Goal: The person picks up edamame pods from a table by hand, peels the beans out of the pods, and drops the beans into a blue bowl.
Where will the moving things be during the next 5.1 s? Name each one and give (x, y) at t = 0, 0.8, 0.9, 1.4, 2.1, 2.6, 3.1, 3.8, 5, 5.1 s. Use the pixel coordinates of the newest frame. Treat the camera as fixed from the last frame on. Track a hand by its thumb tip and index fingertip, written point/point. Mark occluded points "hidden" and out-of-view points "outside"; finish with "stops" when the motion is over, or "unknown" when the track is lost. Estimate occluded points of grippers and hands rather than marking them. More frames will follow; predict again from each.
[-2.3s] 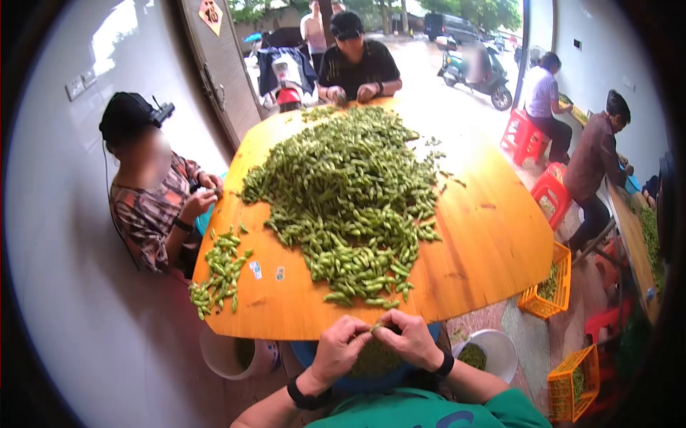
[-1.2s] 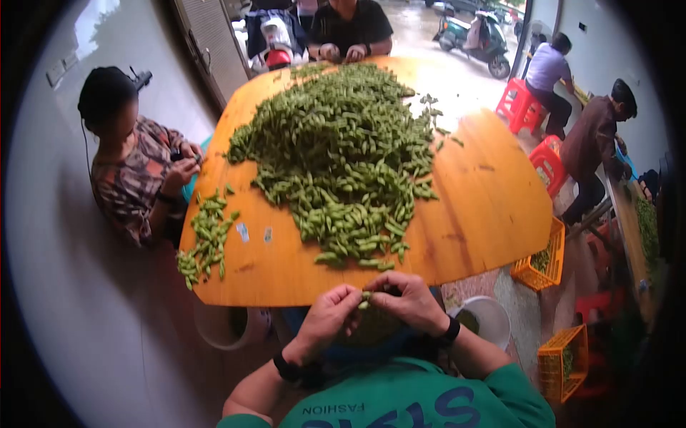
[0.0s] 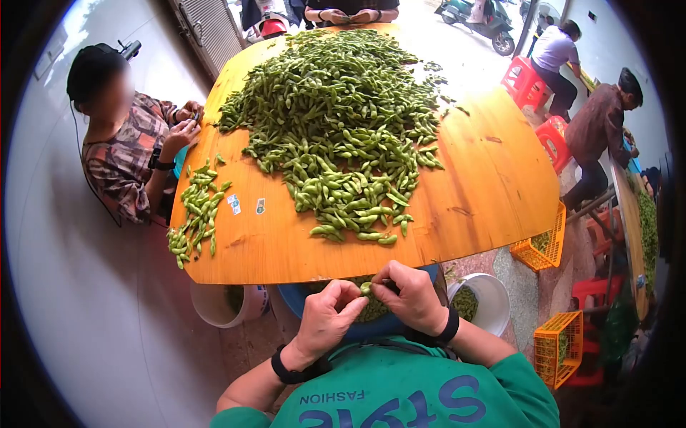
green edamame pod: (366, 289) (372, 294) (374, 296) (386, 287) hidden hidden hidden hidden hidden hidden
green edamame pod: (369, 235) (369, 235) (369, 235) (369, 235) (369, 235) (363, 245) (373, 276) (372, 283) (366, 281) (366, 280)
left hand: (364, 300)/(358, 297) (371, 298)/(371, 292) (369, 302)/(371, 293) (360, 302)/(363, 297) (374, 288)/(374, 278) (359, 253)/(356, 244) (363, 279)/(368, 275) (374, 295)/(370, 288) (358, 281)/(368, 288) (356, 279)/(369, 287)
right hand: (376, 287)/(381, 283) (381, 294)/(384, 289) (379, 296)/(384, 292) (399, 284)/(402, 280) (459, 294)/(462, 288) (449, 290)/(445, 285) (389, 276)/(381, 266) (385, 278)/(378, 266) (377, 275)/(369, 277) (378, 275)/(370, 275)

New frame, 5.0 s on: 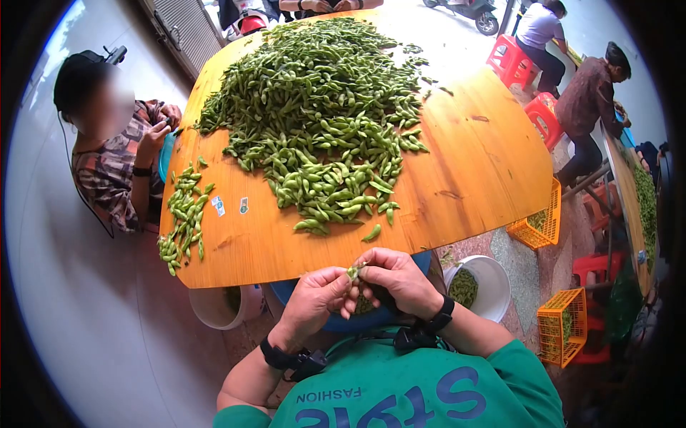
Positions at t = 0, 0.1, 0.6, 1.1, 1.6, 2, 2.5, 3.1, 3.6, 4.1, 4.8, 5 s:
green edamame pod: (372, 233) (372, 233) (372, 233) (372, 233) (372, 233) (372, 233) (372, 233) (372, 233) (373, 240) (370, 263) (367, 274) (364, 273)
left hand: (344, 275)/(356, 281) (342, 273)/(356, 281) (343, 271)/(350, 274) (346, 272)/(358, 277) (341, 287)/(342, 289) (358, 288)/(350, 286) (336, 291)/(340, 285) (355, 291)/(353, 276) (371, 240)/(364, 237) (363, 269)/(363, 263) (362, 282)/(365, 276) (358, 283)/(361, 278)
right hand: (362, 268)/(355, 270) (364, 267)/(356, 268) (361, 271)/(357, 269) (360, 277)/(359, 271) (366, 271)/(370, 269) (360, 274)/(364, 268) (362, 279)/(362, 276) (463, 270)/(463, 265) (437, 264)/(431, 260) (384, 268)/(381, 259) (379, 279)/(374, 271) (376, 282)/(374, 277)

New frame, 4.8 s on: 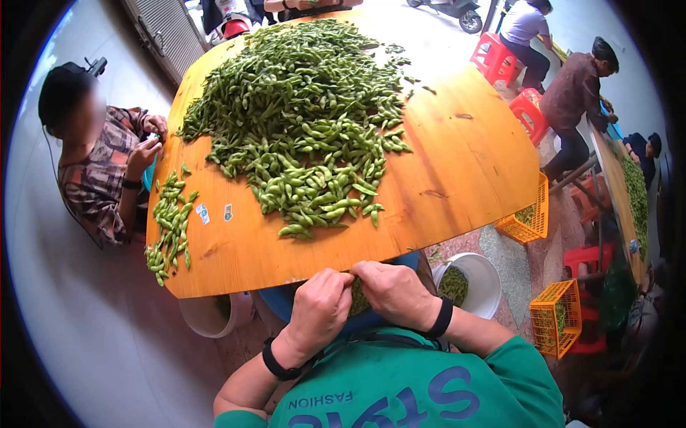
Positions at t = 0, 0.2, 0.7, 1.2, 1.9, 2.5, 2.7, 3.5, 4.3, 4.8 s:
left hand: (349, 286)/(351, 280) (345, 288)/(348, 282) (347, 285)/(345, 280) (346, 277)/(344, 273) (328, 264)/(338, 272) (332, 268)/(337, 272) (327, 265)/(336, 271) (338, 287)/(339, 274) (340, 283)/(344, 286) (342, 310)/(341, 301)
right hand: (366, 282)/(360, 275) (363, 285)/(361, 280) (362, 281)/(359, 280) (358, 280)/(359, 276) (353, 277)/(354, 272) (352, 275)/(351, 273) (352, 276)/(349, 277) (347, 277)/(344, 282) (349, 296)/(364, 292) (426, 290)/(441, 288)

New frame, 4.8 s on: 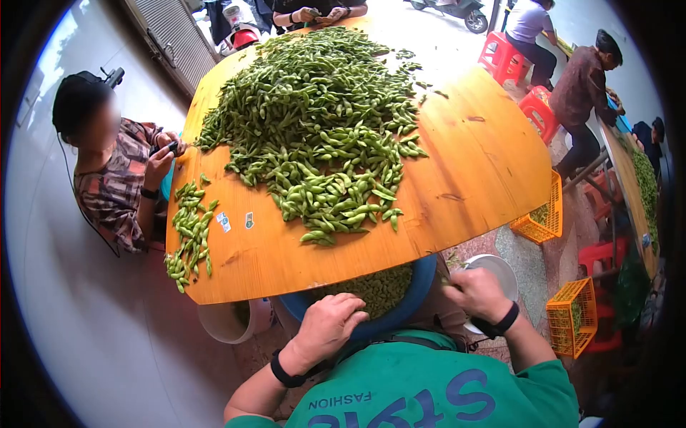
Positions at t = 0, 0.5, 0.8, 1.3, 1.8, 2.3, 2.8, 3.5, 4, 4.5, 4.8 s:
green edamame pod: (324, 241) (324, 241) (345, 254) (363, 271) (369, 278) (369, 285) (368, 289) (363, 291) (362, 294) (362, 293) (371, 297)
left hand: (363, 312)/(363, 304) (315, 246)/(314, 233) (340, 264)/(345, 267) (359, 282)/(356, 274) (365, 288)/(367, 279) (363, 295)/(366, 284) (365, 297)/(362, 287) (353, 281)/(358, 282) (358, 284)/(360, 275) (363, 295)/(365, 283) (369, 301)/(369, 289)
right hand: (445, 292)/(459, 289) (443, 292)/(441, 289) (390, 281)/(381, 271) (377, 280)/(369, 272) (384, 274)/(378, 265) (381, 280)/(376, 273) (378, 285)/(373, 279) (371, 287)/(370, 286) (367, 288)/(364, 288) (372, 286)/(372, 285) (377, 285)/(374, 290)

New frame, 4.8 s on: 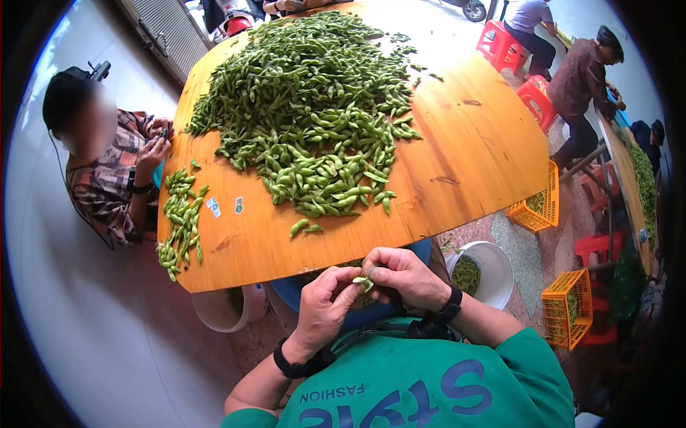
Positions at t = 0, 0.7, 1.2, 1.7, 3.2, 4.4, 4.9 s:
green edamame pod: (362, 282) (367, 282) (447, 252) hidden hidden hidden hidden
green edamame pod: (299, 226) (299, 226) (299, 226) (298, 226) (355, 272) (355, 275) (363, 294)
left hand: (361, 287)/(361, 275) (357, 291)/(355, 280) (353, 299)/(354, 295) (291, 233)/(288, 223) (347, 278)/(345, 275) (346, 272)/(361, 283) (360, 291)/(372, 306)
right hand: (368, 270)/(366, 275) (375, 262)/(369, 270) (445, 264)/(446, 262) (429, 272)/(420, 268) (365, 269)/(359, 264) (362, 277)/(364, 268) (370, 298)/(375, 292)

